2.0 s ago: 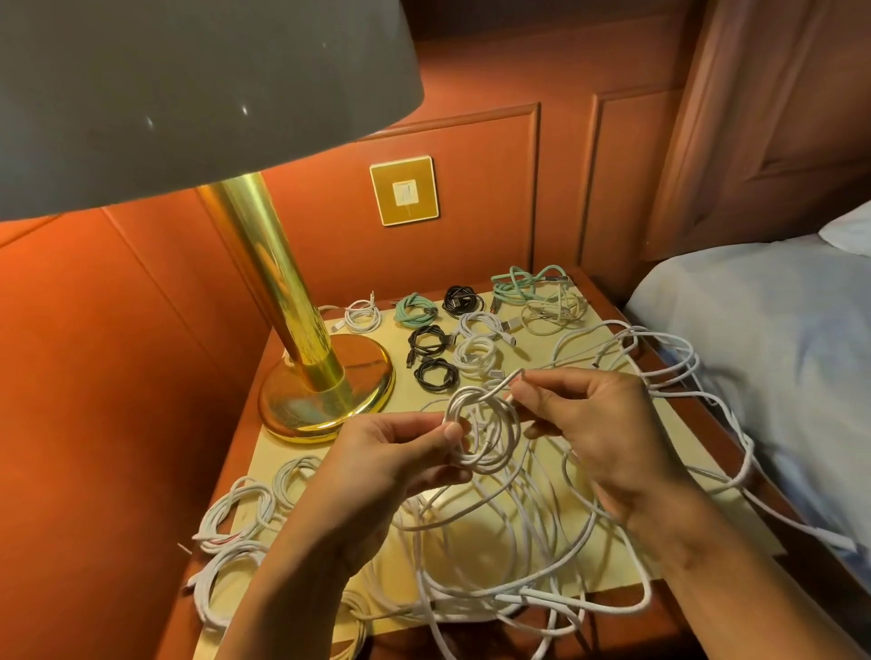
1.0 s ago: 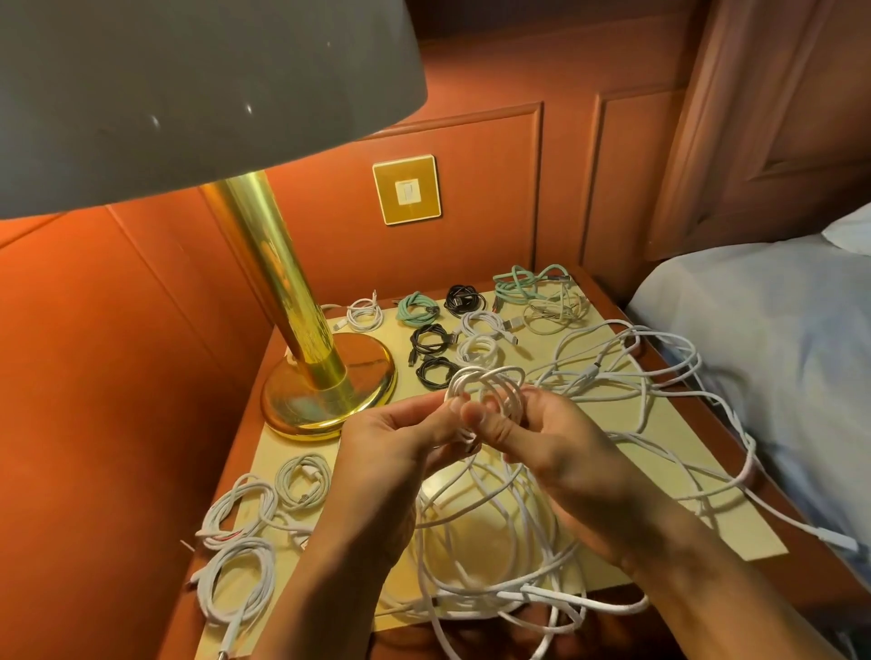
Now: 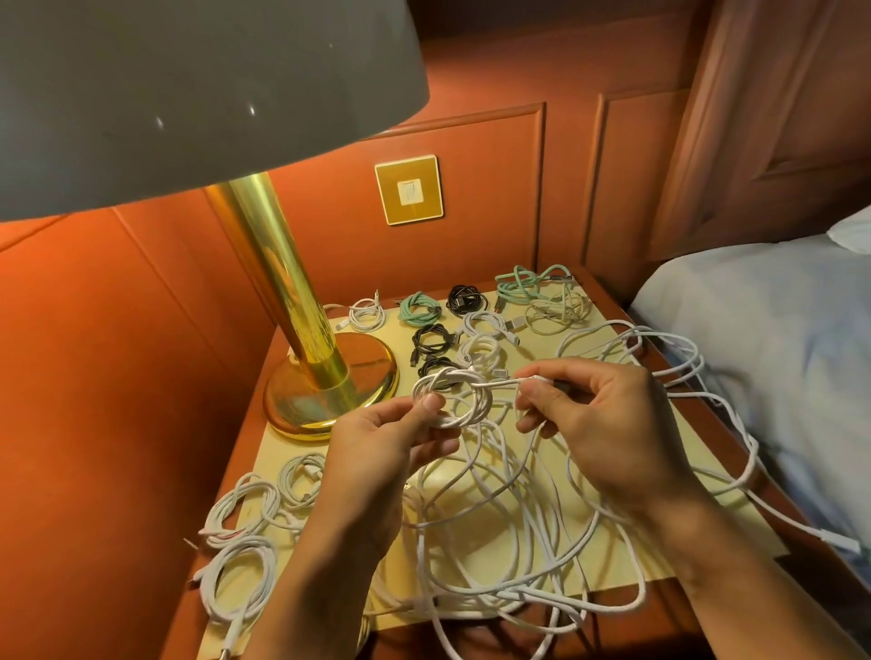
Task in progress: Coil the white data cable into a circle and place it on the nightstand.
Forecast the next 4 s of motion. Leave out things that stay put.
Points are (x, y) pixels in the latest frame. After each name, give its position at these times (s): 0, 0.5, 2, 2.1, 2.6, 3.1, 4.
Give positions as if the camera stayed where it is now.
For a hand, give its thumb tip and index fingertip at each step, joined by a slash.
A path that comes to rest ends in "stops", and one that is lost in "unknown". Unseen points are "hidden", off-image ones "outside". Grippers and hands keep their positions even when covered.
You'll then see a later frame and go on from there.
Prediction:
white data cable: (455, 397) (476, 406) (781, 328) (757, 332) (581, 340) (568, 340) (568, 340)
white data cable: hidden hidden hidden hidden hidden (588, 405) (530, 285)
left hand: (435, 402)/(448, 410) (458, 413)/(470, 413) (579, 435)/(611, 388) (582, 426)/(620, 393) (503, 406)/(523, 382) (543, 430)/(534, 424) (471, 323)/(487, 341)
right hand: (529, 378)/(522, 370) (513, 391)/(497, 427) (719, 345)/(723, 333) (700, 349)/(702, 337) (558, 334)/(566, 344) (591, 371)/(581, 354) (602, 295)/(596, 278)

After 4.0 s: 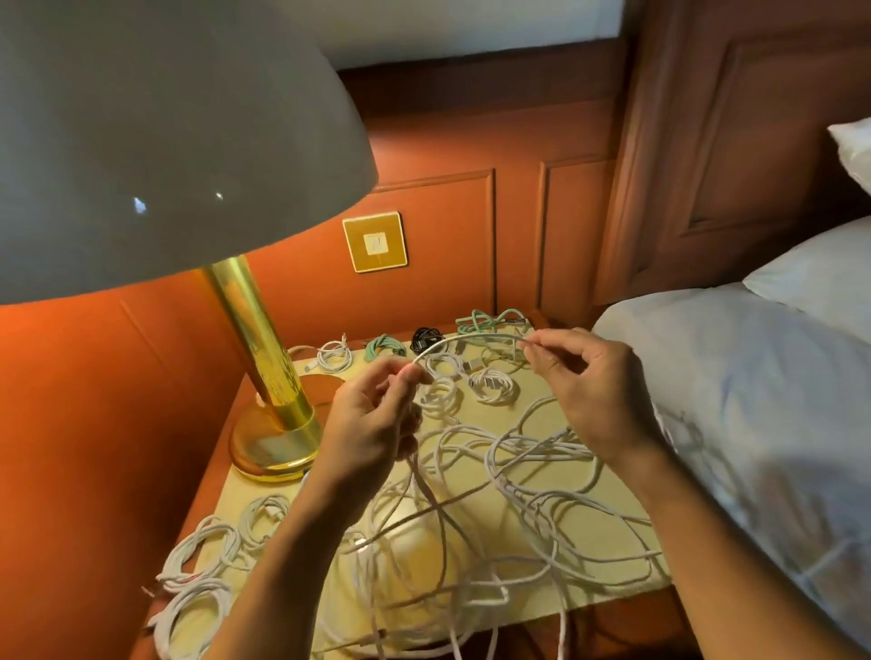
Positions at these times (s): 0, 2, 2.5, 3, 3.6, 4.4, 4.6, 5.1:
white data cable: (470, 337) (425, 183) (407, 458) (460, 407) (408, 395) (380, 419) (386, 434) (392, 437)
right hand: (530, 346)/(527, 331) (545, 55)/(513, 64) (445, 512)/(477, 552) (489, 397)/(475, 374) (425, 377)/(416, 370) (404, 438)/(408, 436) (396, 432)/(404, 426) (406, 397)/(401, 385)

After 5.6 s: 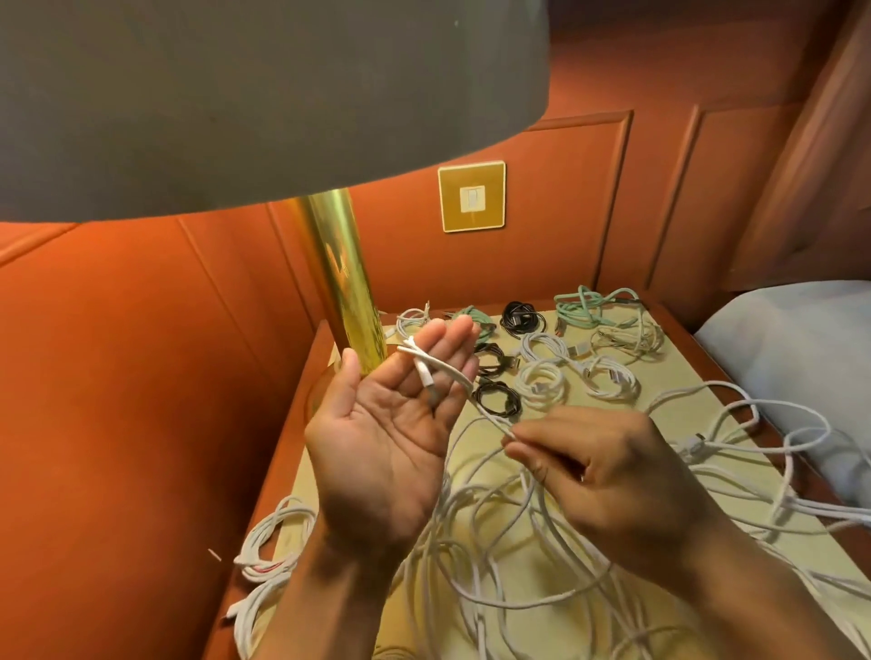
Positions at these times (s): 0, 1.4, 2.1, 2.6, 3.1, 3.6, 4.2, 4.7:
white data cable: (442, 374) (534, 455) (467, 408) (543, 469) (447, 402) (476, 397) (559, 471) (526, 457)
left hand: (359, 343)/(453, 320) (475, 380)/(589, 472) (399, 359)/(497, 385) (489, 399)/(571, 475) (407, 354)/(514, 368) (443, 387)/(508, 364) (531, 471)/(580, 479) (529, 460)/(573, 488)
right hand: (513, 444)/(502, 439) (573, 415)/(547, 395) (546, 454)/(552, 440) (576, 432)/(582, 397) (570, 434)/(548, 434) (517, 528)/(527, 535) (582, 437)/(574, 418) (550, 430)/(517, 418)

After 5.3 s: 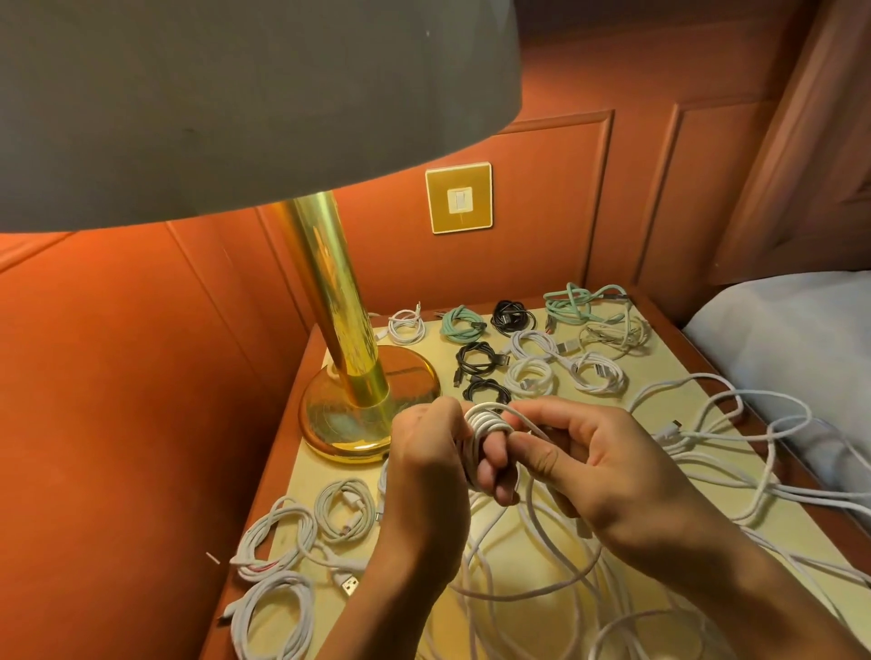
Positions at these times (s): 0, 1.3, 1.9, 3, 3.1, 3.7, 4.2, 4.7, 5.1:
white data cable: (486, 435) (514, 413) (534, 416) (533, 449) (524, 449) (520, 427) (516, 411) (482, 402) (496, 402)
left hand: (473, 428)/(491, 464) (507, 399)/(543, 425) (522, 391)/(543, 397) (516, 430)/(539, 451) (508, 428)/(528, 450) (496, 409)/(529, 414) (500, 402)/(528, 406) (456, 392)/(483, 406) (466, 398)/(495, 408)
right hand: (512, 441)/(482, 430) (541, 409)/(517, 403) (561, 399)/(545, 378) (589, 391)/(572, 377) (586, 386)/(577, 369) (551, 415)/(513, 419) (527, 429)/(526, 427) (626, 374)/(607, 359) (553, 439)/(542, 426)

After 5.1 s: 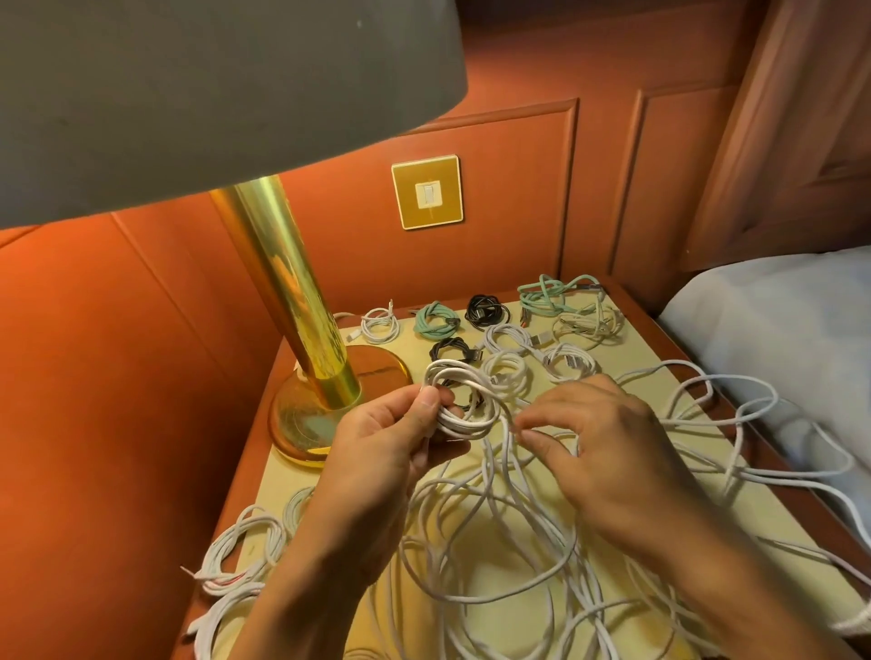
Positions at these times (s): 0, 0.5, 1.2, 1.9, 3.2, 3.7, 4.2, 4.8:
white data cable: (461, 399) (498, 400) (495, 393) (502, 424) (450, 397) (448, 395) (456, 398) (455, 394)
left hand: (429, 396)/(459, 405) (467, 402)/(497, 409) (474, 399)/(504, 395) (484, 425)/(496, 434) (431, 394)/(443, 397) (431, 395)/(448, 386) (446, 389)/(447, 369) (434, 388)/(443, 375)
right hand: (519, 433)/(509, 421) (571, 366)/(565, 346) (534, 389)/(497, 386) (491, 432)/(474, 439) (565, 376)/(566, 380) (516, 418)/(507, 408) (505, 378)/(501, 424) (538, 412)/(528, 399)

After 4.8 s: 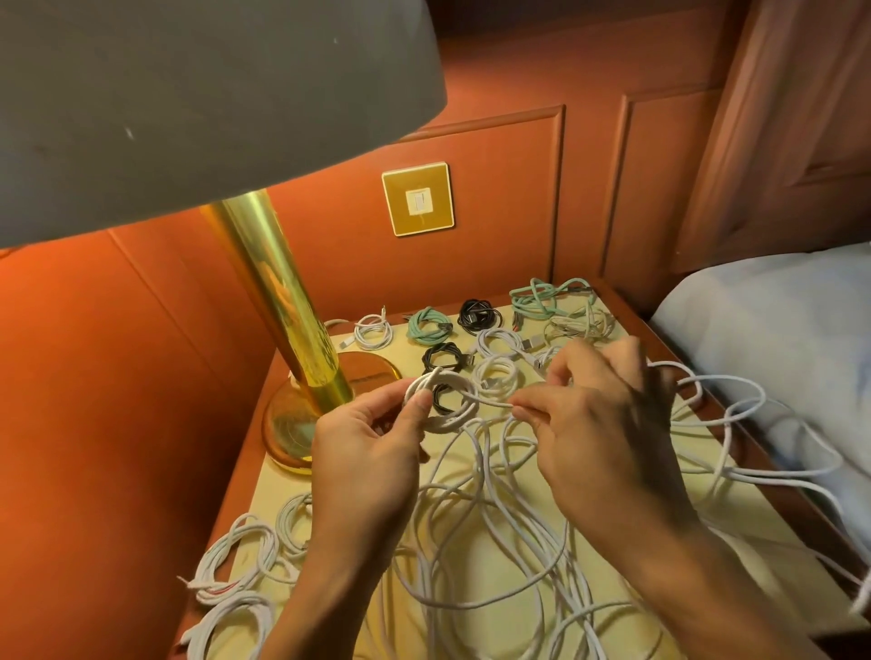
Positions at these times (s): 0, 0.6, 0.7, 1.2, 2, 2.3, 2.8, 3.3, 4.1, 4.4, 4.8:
white data cable: (444, 400) (468, 399) (472, 398) (470, 396) (481, 409) (501, 399) (624, 361) (625, 347) (666, 349) stops
long white data cable: (708, 460) (708, 460) (708, 460) (708, 460) (708, 460) (708, 460) (708, 460) (708, 460) (834, 475) hidden outside
left hand: (422, 394)/(431, 381) (458, 420)/(473, 418) (460, 416)/(471, 413) (477, 416)/(476, 413) (459, 409)/(466, 398) (485, 412)/(487, 397) (526, 414)/(528, 395) (526, 430)/(539, 407) (531, 432)/(532, 403) (582, 333)/(577, 332) (457, 382)/(465, 374)
right hand: (526, 416)/(516, 404) (520, 391)/(508, 372) (513, 391)/(505, 373) (512, 401)/(467, 401) (464, 428)/(463, 435) (513, 404)/(521, 376) (616, 346)/(630, 350) (617, 325)/(647, 334) (685, 309)/(675, 318) (651, 192)/(642, 193) (684, 254)/(681, 254)

